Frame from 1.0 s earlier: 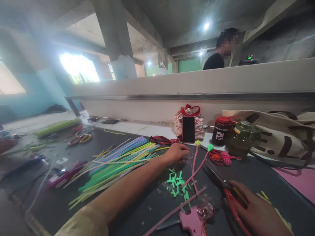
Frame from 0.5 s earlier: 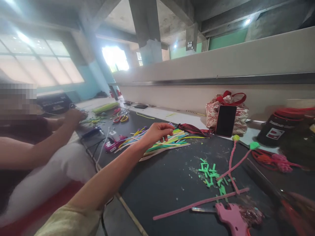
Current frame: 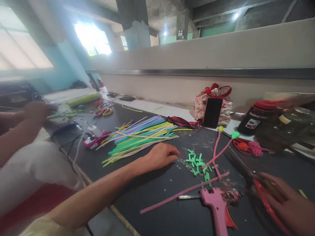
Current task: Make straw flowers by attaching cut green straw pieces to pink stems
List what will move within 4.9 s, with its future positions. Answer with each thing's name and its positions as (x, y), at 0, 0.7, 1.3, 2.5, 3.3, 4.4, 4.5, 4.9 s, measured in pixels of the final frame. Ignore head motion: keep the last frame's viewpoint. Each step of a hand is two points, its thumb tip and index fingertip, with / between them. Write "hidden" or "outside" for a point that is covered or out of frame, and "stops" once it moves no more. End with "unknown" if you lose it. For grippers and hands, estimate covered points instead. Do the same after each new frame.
green flower on a pink stem: (221, 152) (221, 152) (221, 152) (221, 152) (216, 128) (186, 150) (186, 151) (184, 152)
plain pink pipe-cleaner stem: (186, 191) (186, 191) (182, 190) (163, 170) (157, 171) stops
left hand: (175, 157)/(179, 157) (198, 164)/(200, 165) (214, 178)/(210, 178) (184, 151)/(185, 153) (176, 127)/(180, 123) (191, 150)/(194, 150) (191, 150)/(194, 150) (190, 153)/(194, 151)

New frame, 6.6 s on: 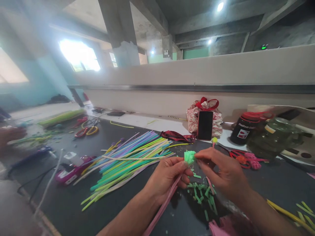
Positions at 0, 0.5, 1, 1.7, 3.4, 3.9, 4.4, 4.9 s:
green flower on a pink stem: (177, 179) (179, 179) (179, 181) (178, 182) (177, 173) (180, 177) (182, 177) (176, 184)
purple pipe-cleaner flower sprig: hidden hidden hidden hidden (302, 198) outside (275, 189) (202, 177)
left hand: (189, 162)/(189, 166) (189, 164)/(188, 172) (188, 164)/(188, 172) (190, 165)/(188, 174) (181, 167)/(183, 170) (183, 173)/(185, 172) (185, 166)/(188, 165) (199, 172)/(200, 175)
right hand: (200, 162)/(195, 159) (200, 164)/(193, 159) (199, 165)/(193, 160) (201, 163)/(196, 157) (263, 167)/(273, 179) (305, 178)/outside unknown

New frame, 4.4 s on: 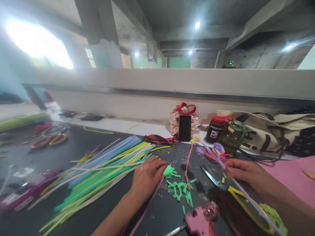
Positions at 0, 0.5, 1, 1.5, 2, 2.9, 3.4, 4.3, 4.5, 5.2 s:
green flower on a pink stem: (162, 179) (157, 186) (151, 194) (151, 194) (151, 194) (154, 184) (169, 198) (167, 203) (166, 204) (162, 211)
purple pipe-cleaner flower sprig: (231, 177) (176, 175) (131, 152) (44, 138) (44, 138) (44, 138) hidden hidden hidden hidden
left hand: (165, 168)/(168, 167) (175, 171)/(177, 174) (131, 144)/(132, 145) (142, 152)/(145, 151) (159, 168)/(162, 167) (167, 171)/(165, 176) (178, 186)/(177, 192) (177, 186)/(174, 192) (177, 184)/(173, 195) (177, 189)/(173, 199)

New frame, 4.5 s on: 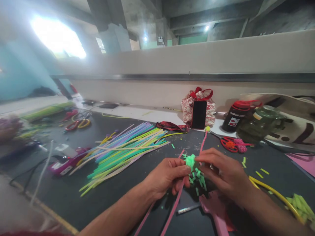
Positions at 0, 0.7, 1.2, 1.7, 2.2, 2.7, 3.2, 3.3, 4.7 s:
green flower on a pink stem: (181, 185) (177, 190) (178, 190) (179, 188) (179, 186) (182, 189) (181, 183) (182, 183) (183, 186)
left hand: (193, 167)/(188, 177) (193, 172)/(188, 181) (195, 173)/(188, 181) (192, 171)/(189, 182) (194, 171)/(191, 179) (194, 172)/(192, 176) (192, 169)/(187, 167) (193, 170)/(188, 168) (196, 172)/(192, 171)
right hand: (202, 167)/(197, 163) (199, 169)/(195, 170) (199, 168)/(198, 170) (203, 166)/(198, 163) (200, 168)/(195, 159) (201, 164)/(197, 156) (197, 165)/(195, 167) (196, 164)/(195, 167) (198, 168)/(196, 171)

